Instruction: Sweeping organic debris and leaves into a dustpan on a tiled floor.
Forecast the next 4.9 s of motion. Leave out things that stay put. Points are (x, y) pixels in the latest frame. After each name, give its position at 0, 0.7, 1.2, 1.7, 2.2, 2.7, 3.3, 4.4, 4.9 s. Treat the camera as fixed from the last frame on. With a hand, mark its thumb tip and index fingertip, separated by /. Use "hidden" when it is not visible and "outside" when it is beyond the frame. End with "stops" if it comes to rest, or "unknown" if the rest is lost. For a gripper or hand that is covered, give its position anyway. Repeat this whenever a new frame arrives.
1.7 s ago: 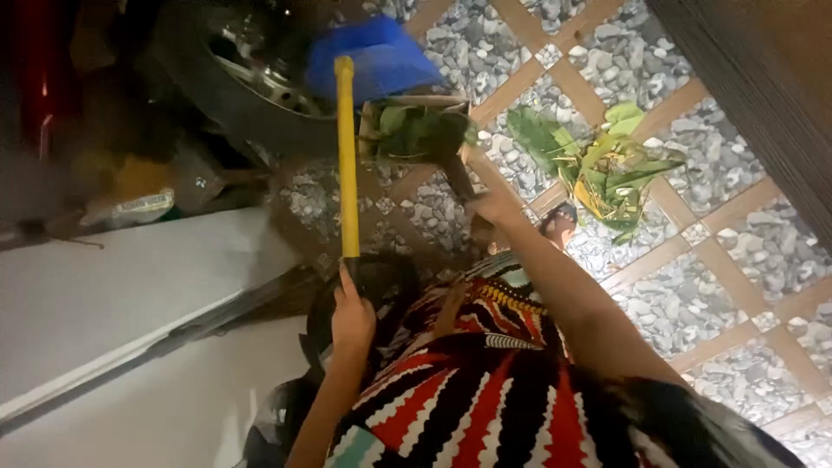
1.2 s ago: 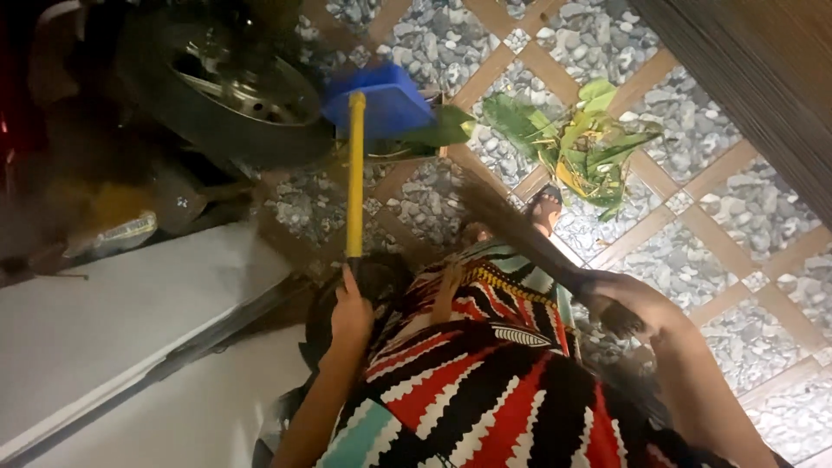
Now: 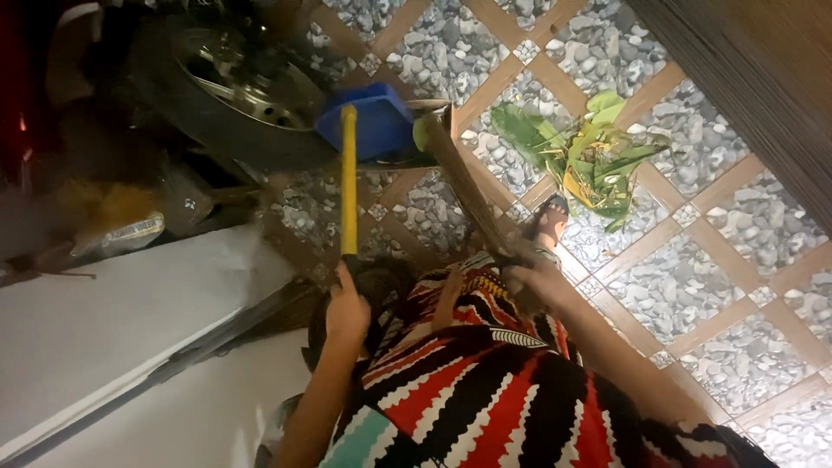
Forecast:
blue dustpan with yellow handle: (365, 124) (367, 119) (374, 113) (405, 123) (380, 107) (450, 120) (467, 148) (494, 171) (519, 181)
brown stick broom: (471, 198) (453, 164) (530, 205) (557, 216) (573, 212) (498, 207) (523, 273) (555, 352) (614, 275)
left hand: (359, 298)/(335, 263) (358, 302)/(332, 265) (348, 279)/(330, 240) (382, 243)/(370, 215) (351, 289)/(324, 255) (330, 285)/(344, 281) (350, 288)/(357, 290) (363, 294)/(367, 295) (394, 290)/(395, 299)
right hand: (511, 273)/(506, 269) (466, 195)/(465, 196) (577, 254)/(559, 264) (585, 282)/(575, 272) (585, 268)/(577, 256) (511, 237)/(510, 235) (544, 294)/(539, 299) (573, 350)/(569, 352) (615, 300)/(604, 297)

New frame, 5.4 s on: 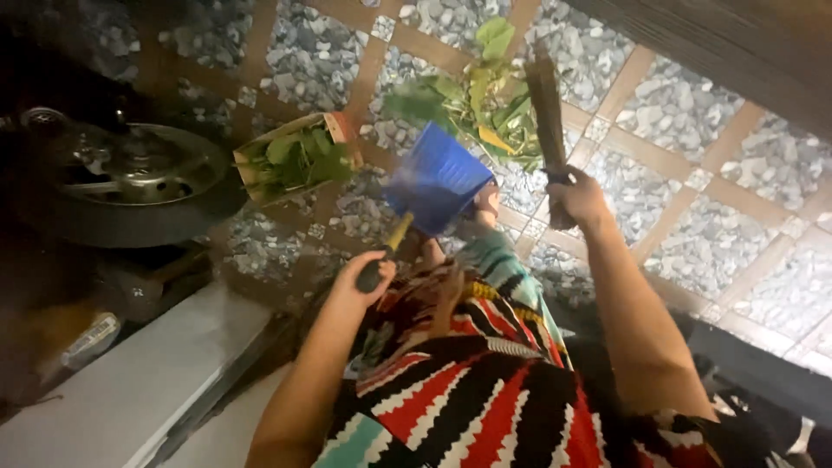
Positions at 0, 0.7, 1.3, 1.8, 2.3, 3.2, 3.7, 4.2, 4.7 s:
blue dustpan with yellow handle: (437, 179) (425, 165) (421, 174) (413, 177) (397, 167) (201, 176) (214, 168) (220, 131) (265, 86)
brown stick broom: (550, 130) (512, 91) (468, 177) (477, 153) (461, 180) (322, 171) (321, 151) (331, 156) (364, 135)
light green leaf sprig: (494, 39) (494, 39) (494, 39) (494, 39) (494, 39) (230, 102) (269, 131) (342, 123) (342, 123)
broad green leaf: (419, 101) (419, 101) (393, 138) (367, 135) (367, 135) (167, 133) (209, 153) hidden hidden
left hand: (380, 251)/(386, 253) (399, 215)/(404, 218) (405, 224)/(410, 229) (403, 244)/(407, 250) (391, 264)/(395, 270) (265, 305)/(264, 300) (309, 281)/(271, 284) (305, 306)/(270, 278) (311, 304)/(281, 270)
right hand: (551, 186)/(557, 169) (528, 147)/(535, 125) (511, 225)/(513, 208) (518, 219)/(523, 212) (518, 261)/(516, 237) (419, 236)/(402, 202) (383, 192)/(385, 185) (375, 210)/(383, 196) (399, 184)/(404, 172)

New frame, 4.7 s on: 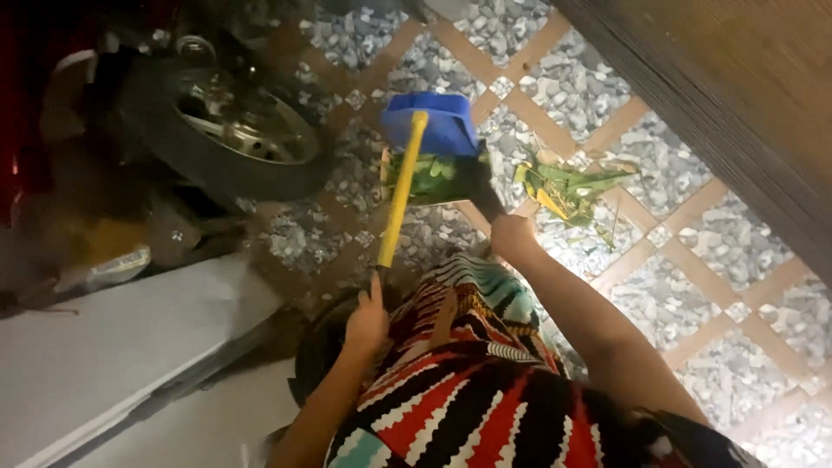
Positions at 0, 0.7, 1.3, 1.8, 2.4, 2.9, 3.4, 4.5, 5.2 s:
blue dustpan with yellow handle: (428, 126) (485, 115) (549, 115) (633, 72) (698, 63) (664, 63) (651, 112) (594, 181) (593, 194)
brown stick broom: (484, 192) (607, 263) (656, 296) (611, 190) (611, 200) (533, 209) (564, 263) (674, 255) (650, 223)
left hand: (381, 314)/(370, 274) (390, 306)/(381, 263) (404, 290)/(405, 246) (430, 275)/(428, 223) (449, 238)/(448, 180) (450, 210)/(448, 150) (476, 208)/(481, 173) (506, 197)/(496, 197) (535, 181)/(526, 183)
right hand: (496, 244)/(503, 236) (647, 341)/(635, 313) (645, 347)/(628, 333) (582, 234)/(578, 227) (586, 226)/(579, 224) (517, 251)/(513, 248) (554, 292)/(549, 288) (631, 297)/(636, 290) (611, 274)/(620, 266)

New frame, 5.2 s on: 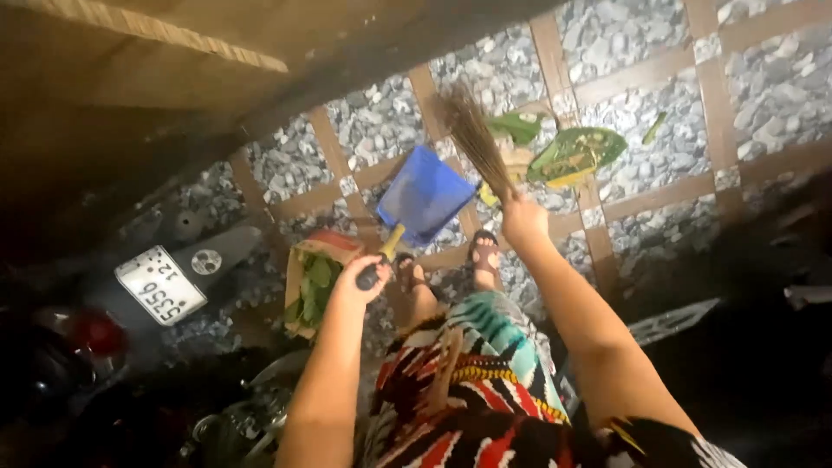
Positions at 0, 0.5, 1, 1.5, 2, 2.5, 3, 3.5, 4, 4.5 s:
blue dustpan with yellow handle: (425, 195) (428, 196) (422, 202) (421, 199) (412, 207) (418, 204) (412, 204) (402, 206) (347, 234) (202, 328)
brown stick broom: (481, 149) (543, 161) (479, 237) (459, 235) (503, 237) (496, 216) (482, 239) (502, 221) (501, 218) (461, 223)
left hand: (377, 259)/(381, 261) (379, 250)/(383, 254) (382, 251)/(385, 255) (378, 260)/(382, 263) (381, 267)/(380, 269) (386, 265)/(385, 267) (386, 266)/(387, 269) (362, 313)/(371, 316) (312, 380)/(327, 380) outside/(253, 467)
right hand: (513, 215)/(514, 196) (546, 243)/(552, 223) (504, 306)/(510, 278) (494, 302)/(497, 285) (513, 309)/(515, 291) (510, 299)/(516, 276) (509, 320)/(512, 291) (530, 306)/(536, 279) (516, 280)/(513, 267) (492, 272)/(490, 261)

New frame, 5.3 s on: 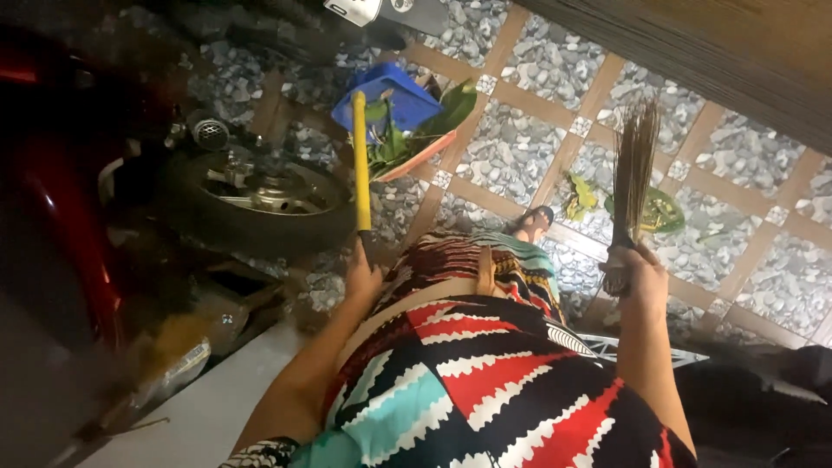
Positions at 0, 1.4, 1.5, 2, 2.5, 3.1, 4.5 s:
blue dustpan with yellow handle: (385, 104) (513, 56) (542, 59) (577, 131) (543, 177) (543, 179) (527, 185)
brown stick broom: (632, 189) (679, 238) (657, 244) (702, 230) (716, 245) (685, 236) (583, 224)
left hand: (378, 265)/(354, 237) (389, 277)/(379, 239) (403, 271)/(399, 233) (491, 228)/(482, 202) (496, 204)/(490, 209) (497, 203)/(492, 208) (492, 214)/(488, 219)
right hand: (625, 252)/(625, 240) (648, 270)/(647, 266) (634, 276)/(634, 272) (665, 275)/(674, 269) (674, 276)/(683, 278) (626, 274)/(639, 269) (571, 292)/(580, 274)

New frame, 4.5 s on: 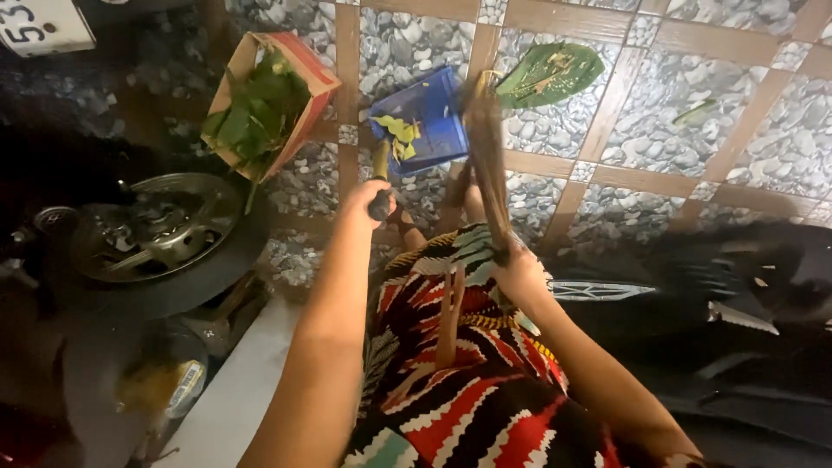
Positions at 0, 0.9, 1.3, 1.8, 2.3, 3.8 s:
blue dustpan with yellow handle: (416, 124) (423, 130) (383, 122) (136, 168) (147, 149) (326, 142)
brown stick broom: (489, 169) (522, 212) (537, 197) (483, 188) (442, 198) (448, 187)
crumpled yellow-green leaf: (398, 135) (407, 145) (365, 133) (134, 171) (140, 136) hidden
left hand: (387, 182)/(386, 187) (339, 245)/(347, 243) (293, 269)/(305, 262) (148, 385)/(159, 343) (257, 282)/(205, 269) (237, 424)/(215, 366)
right hand: (493, 266)/(501, 235) (552, 314)/(557, 270) (554, 299)/(573, 255) (509, 288)/(517, 242) (477, 298)/(491, 250) (467, 222)/(472, 224)

